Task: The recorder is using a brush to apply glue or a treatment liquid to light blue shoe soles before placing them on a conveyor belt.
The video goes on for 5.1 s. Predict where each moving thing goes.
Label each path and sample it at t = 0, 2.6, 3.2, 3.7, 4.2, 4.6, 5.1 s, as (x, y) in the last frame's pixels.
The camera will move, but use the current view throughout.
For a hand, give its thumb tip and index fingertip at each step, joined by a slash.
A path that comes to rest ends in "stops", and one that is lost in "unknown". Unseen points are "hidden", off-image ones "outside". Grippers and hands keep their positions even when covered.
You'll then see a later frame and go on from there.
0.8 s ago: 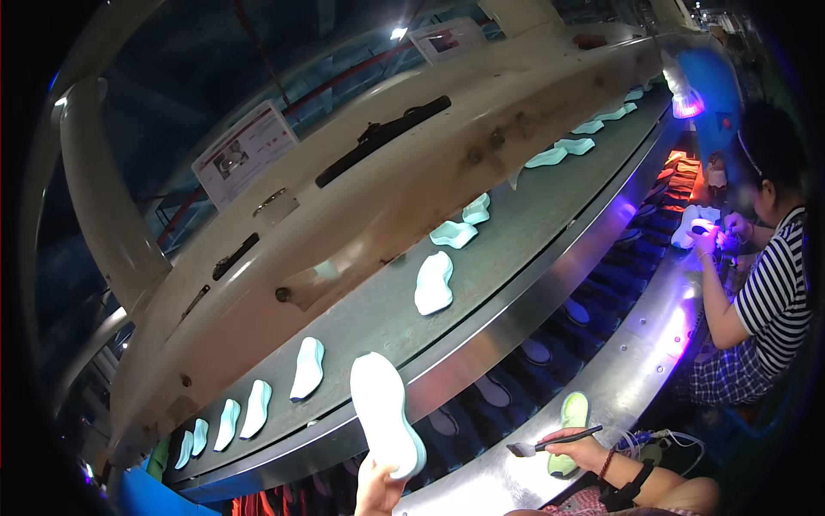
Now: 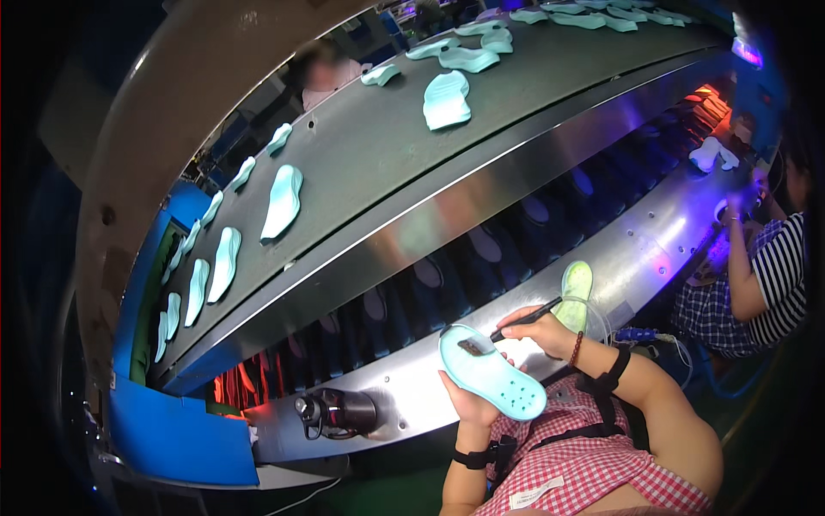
black-handled glue brush: (513, 326) (538, 345) (539, 357) (562, 358) (541, 357) (559, 380) (576, 349)
light blue shoe sole: (491, 374) (497, 368) (465, 373) (449, 377) (460, 340) (509, 342) (519, 364)
left hand: (438, 372)/(482, 343) (445, 367)/(474, 333) (415, 387)/(451, 345) (393, 398)/(426, 347) (432, 388)/(460, 345) (473, 364)/(505, 349) (477, 378)/(507, 370)
right hand: (506, 334)/(499, 329) (527, 366)/(516, 359) (530, 373)/(519, 365) (550, 387)/(531, 378) (539, 370)/(526, 366) (552, 399)/(534, 393) (580, 372)/(561, 374)

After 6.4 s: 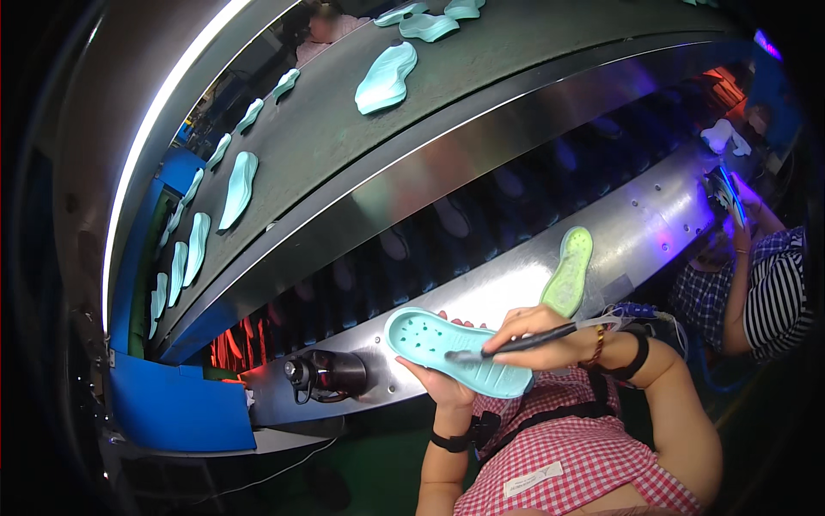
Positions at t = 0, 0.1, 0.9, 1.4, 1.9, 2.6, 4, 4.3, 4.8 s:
black-handled glue brush: (513, 344) (518, 379) (524, 356) (526, 352) (538, 360) (567, 354) (572, 292) (572, 289) (570, 281)
light blue shoe sole: (456, 353) (443, 350) (427, 319) (432, 313) (483, 312) (503, 346) (301, 143) stops
light blue shoe sole: (385, 77) (385, 77) (385, 77) (385, 77) (385, 77) (385, 77) (385, 77) (385, 77) (381, 172)
left hand: (395, 356)/(442, 318) (384, 360)/(428, 319) (405, 360)/(428, 319) (406, 352)/(430, 313) (434, 332)/(466, 314) (476, 349)/(495, 342) (258, 192)/(304, 170) (394, 123)/(343, 102) (356, 234)/(347, 216)
right hand: (503, 362)/(491, 349) (505, 396)/(492, 387) (507, 374)/(496, 366) (514, 365)/(498, 356) (533, 379)/(515, 377) (575, 357)/(551, 362) (576, 295)/(562, 290) (574, 290)/(561, 286) (560, 292)/(553, 276)

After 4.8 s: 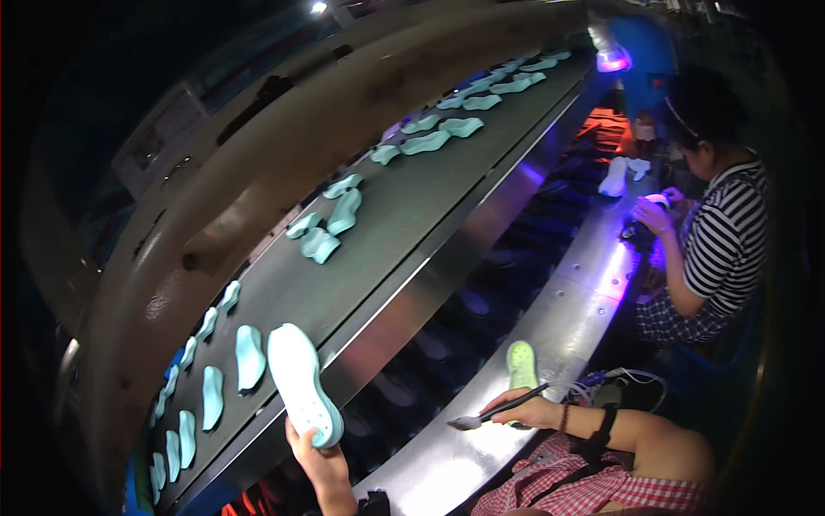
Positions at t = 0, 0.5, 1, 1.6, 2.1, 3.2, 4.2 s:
black-handled glue brush: (500, 408) (482, 421) (446, 450) (473, 461) (472, 437) (486, 448) (490, 445)
light blue shoe sole: (303, 384) (453, 467) (458, 461) (447, 467) (451, 463) (460, 469) (419, 470)
left hand: (304, 426)/(296, 413) (407, 485)/(445, 446) (422, 474)/(443, 445) (407, 483)/(424, 451) (411, 477)/(431, 444) (409, 477)/(438, 448) (361, 513)/(375, 459)
right hand: (494, 420)/(484, 410) (480, 431)/(469, 425) (444, 459)/(436, 451) (469, 481)/(459, 479) (473, 446)/(463, 445) (486, 457)/(478, 455) (490, 459)/(477, 459)

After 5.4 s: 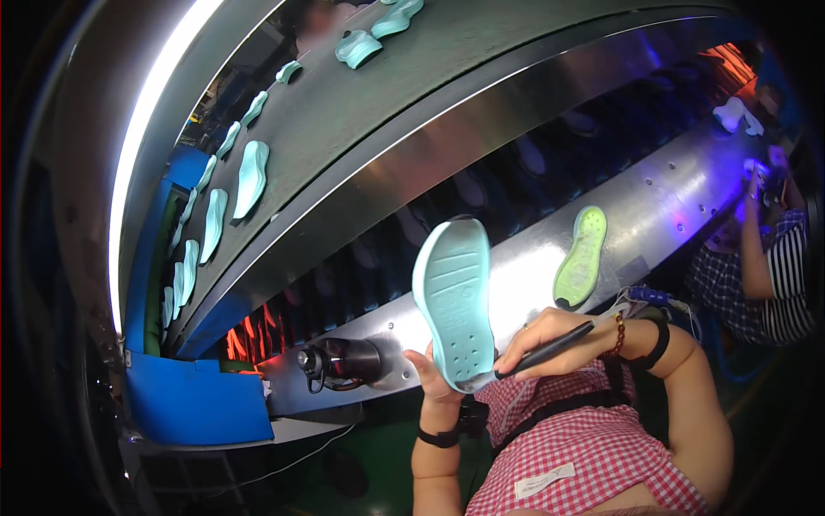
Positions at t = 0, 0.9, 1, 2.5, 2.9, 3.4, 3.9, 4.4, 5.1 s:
black-handled glue brush: (531, 357) (584, 335) (585, 327) (529, 311) (533, 328) (524, 311) (553, 328) (566, 348) (556, 313)
light blue shoe sole: (456, 304) (507, 341) (507, 341) (469, 312) (468, 335) (476, 340) (468, 343) (452, 344) (444, 326)
left hand: (390, 358)/(457, 312) (459, 340)/(499, 341) (458, 341)/(498, 342) (516, 327)/(505, 306) (400, 360)/(436, 288) (395, 364)/(445, 292) (389, 372)/(432, 301) (374, 387)/(412, 308) (378, 373)/(408, 293)
right hand: (525, 376)/(507, 369) (576, 351)/(553, 350) (578, 349)/(555, 347) (526, 328)/(515, 312) (529, 345)/(518, 329) (511, 331)/(499, 316) (541, 352)/(523, 340) (554, 374)/(538, 366) (551, 326)/(537, 317)

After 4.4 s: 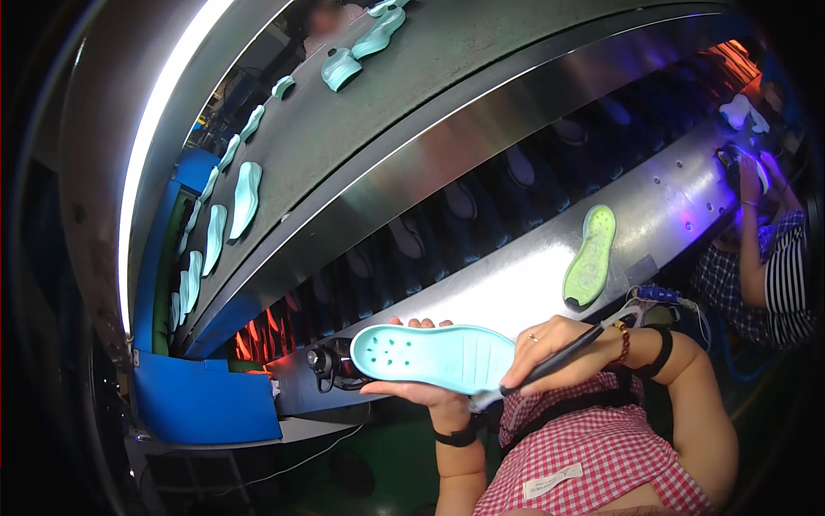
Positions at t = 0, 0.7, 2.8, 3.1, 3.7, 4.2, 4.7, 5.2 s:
black-handled glue brush: (541, 368) (537, 330) (592, 327) (598, 316) (571, 232) (603, 243) (596, 234) (599, 233)
light blue shoe sole: (434, 356) (424, 340) (535, 326) (526, 325) (513, 284) (339, 190) (311, 167) (290, 149)
light blue shoe sole: (340, 68) (340, 68) (340, 68) (340, 68) (340, 68) (340, 68) (340, 68) (358, 94)
light blue shoe sole: (378, 34) (378, 34) (378, 34) (378, 34) (378, 34) (378, 34) (378, 34) (398, 48)
left hand: (360, 394)/(395, 321) (358, 383)/(391, 307) (495, 328)/(524, 325) (489, 331)/(517, 330) (469, 309)/(511, 292) (291, 232)/(341, 178) (309, 78)/(314, 85) (346, 80)/(327, 67)
right hand: (528, 393)/(511, 385) (531, 343)/(518, 333) (598, 341)/(573, 350) (606, 329)/(579, 337) (558, 248)/(548, 238) (617, 235)/(603, 232) (599, 233)/(588, 231) (594, 229)/(579, 231)

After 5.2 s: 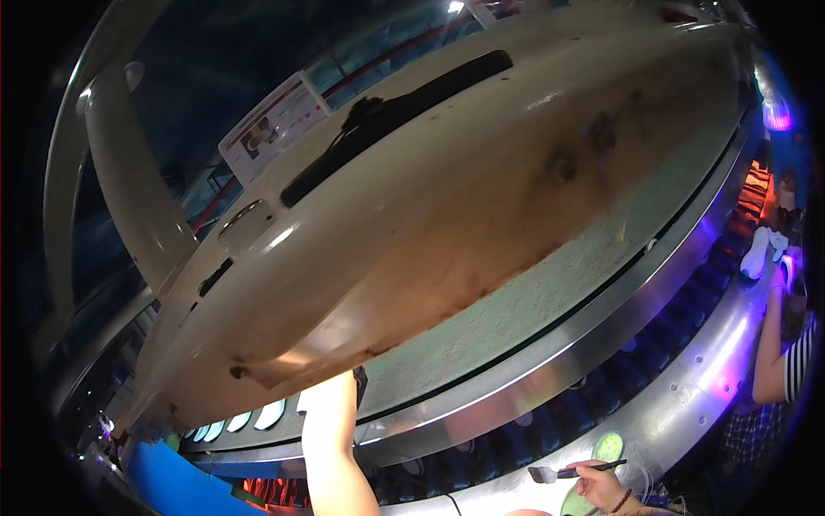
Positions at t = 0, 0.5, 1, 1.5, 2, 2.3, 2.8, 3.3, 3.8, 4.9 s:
black-handled glue brush: (576, 471) (568, 475) (579, 480) (566, 488) (528, 509) (514, 508) outside outside outside outside
light blue shoe sole: (350, 371) (362, 404) (377, 444) outside outside outside outside outside outside (474, 515)
light blue shoe sole: (389, 328) (407, 340) (420, 319) stops
left hand: (356, 329)/(341, 311) (392, 357)/(380, 339) (342, 466)/(346, 456) outside outside/(501, 511) outside/(502, 515) outside/(463, 513) outside outside outside
right hand: (571, 470)/(557, 472) (572, 474)/(561, 474) (580, 480)/(571, 476) (564, 494)/(559, 484) outside/(515, 510) outside/(501, 510) outside outside outside outside

